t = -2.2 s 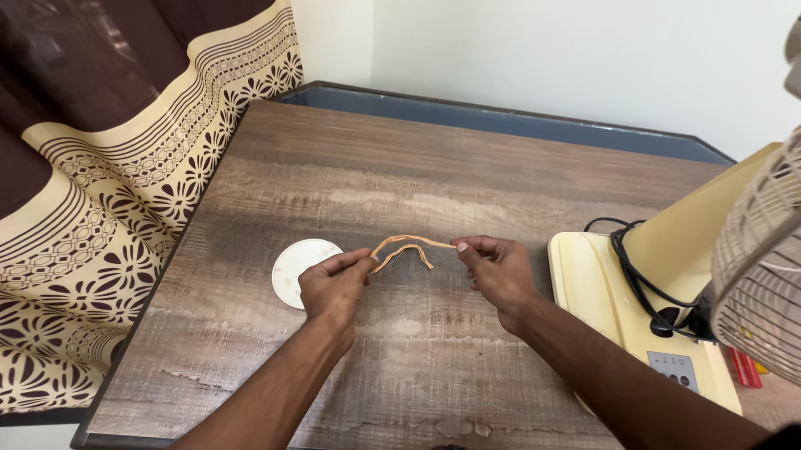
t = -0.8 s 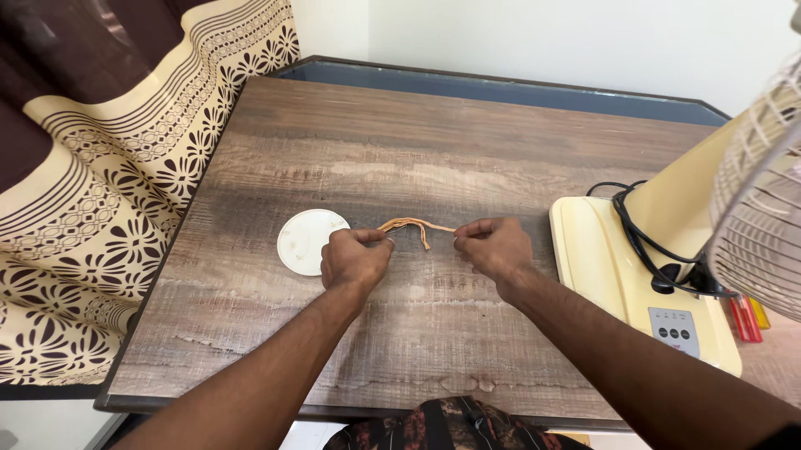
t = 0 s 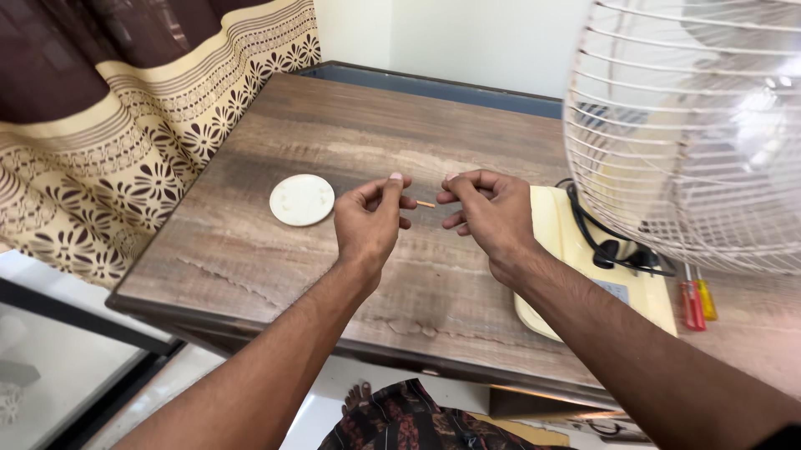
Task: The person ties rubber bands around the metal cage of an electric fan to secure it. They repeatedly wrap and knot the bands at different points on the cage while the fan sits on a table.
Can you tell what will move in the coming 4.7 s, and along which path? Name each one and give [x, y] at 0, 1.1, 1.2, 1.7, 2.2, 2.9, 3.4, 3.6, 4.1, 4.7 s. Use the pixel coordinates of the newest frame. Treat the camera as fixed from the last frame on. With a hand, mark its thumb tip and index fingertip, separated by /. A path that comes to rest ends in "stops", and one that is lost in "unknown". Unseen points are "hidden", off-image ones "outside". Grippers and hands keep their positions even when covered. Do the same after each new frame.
left hand: [398, 177]/[411, 184] [597, 225]/[585, 220] [611, 232]/[595, 222] [655, 279]/[640, 260] [739, 317]/[709, 270] outside outside outside outside outside
right hand: [452, 182]/[444, 188] [617, 258]/[590, 260] [635, 262]/[604, 260] [694, 307]/[663, 298] outside/[767, 329] outside outside outside outside outside

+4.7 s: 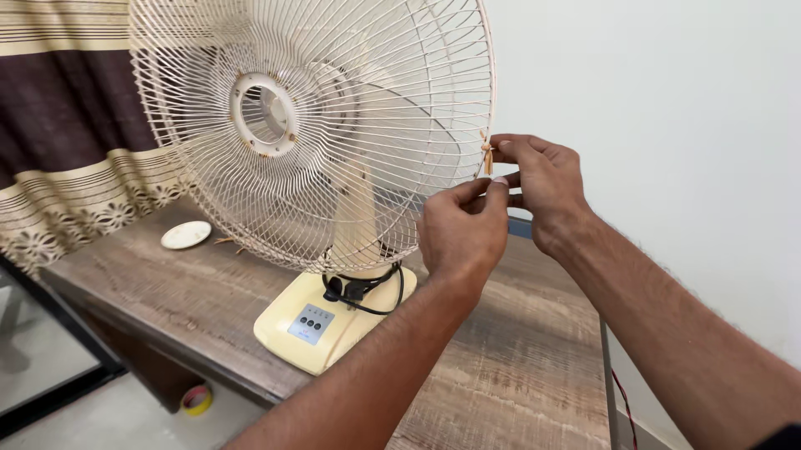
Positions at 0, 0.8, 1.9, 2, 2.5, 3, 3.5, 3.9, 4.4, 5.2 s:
left hand: [500, 189]/[489, 190] [513, 171]/[500, 148] [500, 135]/[491, 152] [497, 137]/[486, 151] [500, 141]/[489, 139] [471, 141]/[458, 96] [459, 147]/[446, 120] [460, 148]/[441, 127] stops
right hand: [506, 146]/[488, 145] [506, 148]/[497, 150] [525, 149]/[498, 150] [526, 150]/[497, 151] [513, 151]/[497, 150] [490, 150]/[488, 163] [483, 149]/[489, 164] [484, 153]/[484, 158] [479, 161]/[486, 157] [477, 165]/[484, 165]

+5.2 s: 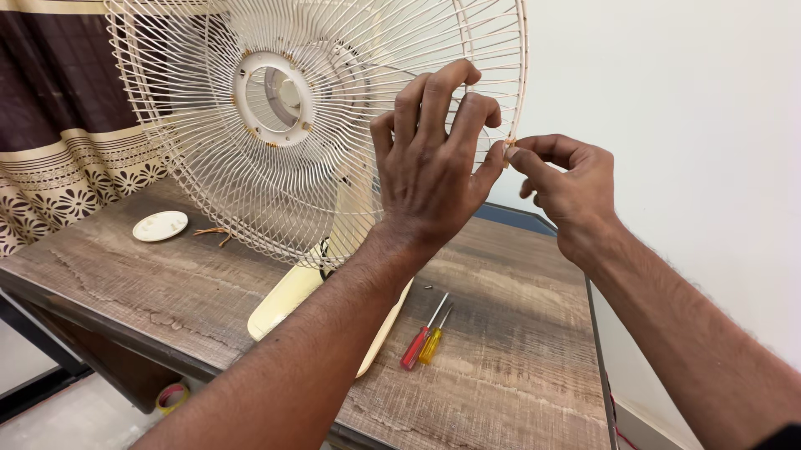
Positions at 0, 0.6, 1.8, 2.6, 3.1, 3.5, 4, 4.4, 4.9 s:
knotted orange rubber band: [509, 144] [511, 138] [520, 141] [528, 131] [530, 125] [531, 130] [522, 142] [519, 139] [515, 136]
left hand: [497, 138]/[488, 120] [496, 135]/[494, 116] [500, 130]/[501, 121] [527, 145]/[509, 139] [516, 116]/[500, 118] [519, 111]/[501, 106] [512, 129]/[528, 108] [507, 131]/[512, 108] [496, 138]/[489, 116]
right hand: [510, 156]/[514, 156] [515, 147]/[514, 148] [524, 138]/[520, 143] [519, 148]/[515, 148] [526, 145]/[516, 143] [526, 145]/[521, 146] [521, 147]/[532, 134] [515, 141]/[521, 137] [500, 145]/[518, 138]

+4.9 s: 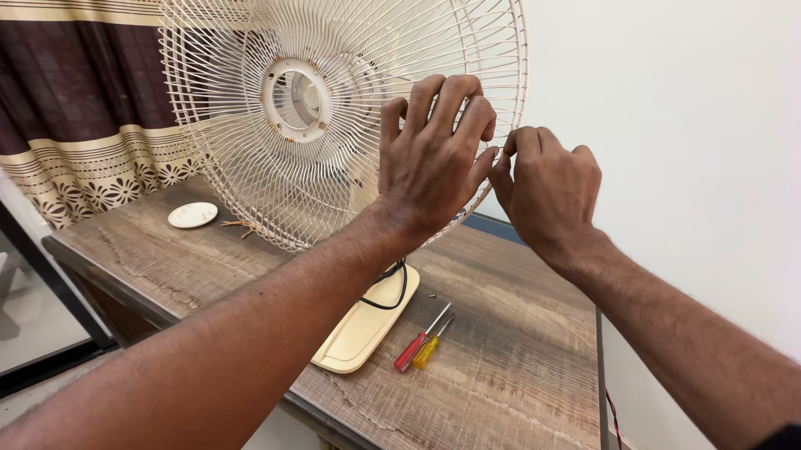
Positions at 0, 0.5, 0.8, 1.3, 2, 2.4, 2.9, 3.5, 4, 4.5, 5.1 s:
left hand: [491, 152]/[482, 131] [491, 144]/[481, 124] [489, 141]/[479, 122] [491, 142]/[480, 115] [481, 137]/[469, 128] [478, 138]/[467, 129] [480, 140]/[466, 133] [481, 141]/[465, 136] [479, 140]/[461, 143] [481, 141]/[460, 147] [485, 144]/[461, 151]
right hand: [499, 160]/[516, 154] [506, 166]/[511, 167] [502, 158]/[509, 162] [522, 161]/[521, 168] [506, 164]/[510, 162] [509, 153]/[512, 158] [528, 150]/[529, 151] [518, 141]/[515, 147] [517, 149]/[511, 157] [515, 164]/[511, 167] [514, 167]/[522, 162]

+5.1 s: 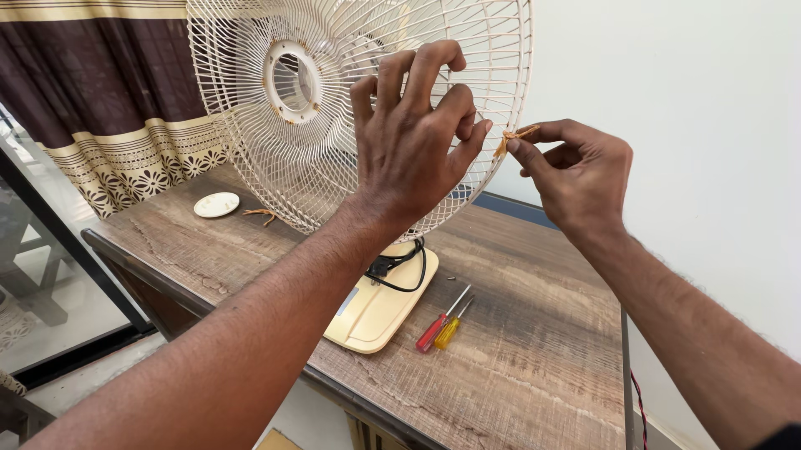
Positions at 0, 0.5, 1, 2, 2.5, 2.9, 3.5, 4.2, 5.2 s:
left hand: [480, 123]/[455, 132] [479, 122]/[455, 130] [477, 120]/[453, 129] [474, 122]/[452, 125] [472, 121]/[448, 129] [467, 123]/[446, 133] [468, 126]/[447, 134] [468, 126]/[446, 138] [529, 190]/[515, 185]
right hand: [513, 147]/[522, 142] [521, 132]/[512, 134] [527, 138]/[533, 132] [511, 133]/[523, 134] [522, 138]/[530, 139] [510, 132]/[522, 134] [515, 142]/[512, 150] [512, 137]/[520, 135] [530, 148]/[533, 137]

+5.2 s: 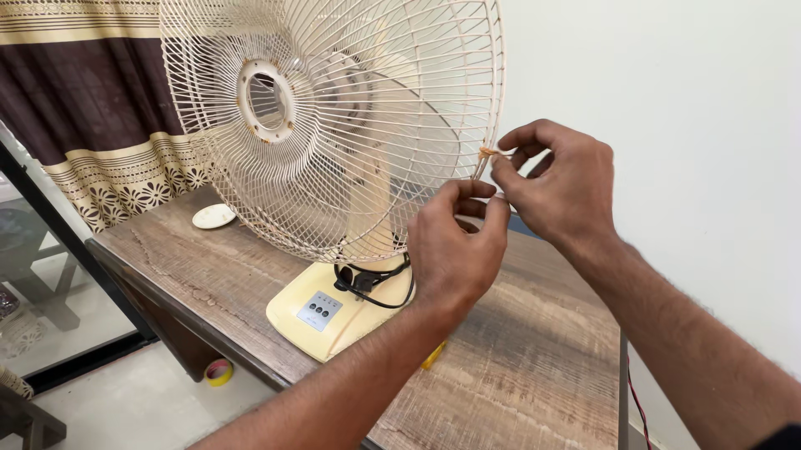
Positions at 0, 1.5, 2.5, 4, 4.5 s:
left hand: [499, 204]/[488, 198] [484, 165]/[483, 174] [474, 166]/[491, 181] [475, 173]/[485, 214] [468, 170]/[478, 208]
right hand: [502, 159]/[506, 147] [510, 152]/[506, 167] [492, 160]/[493, 150] [503, 166]/[497, 167] [496, 163]/[492, 163]

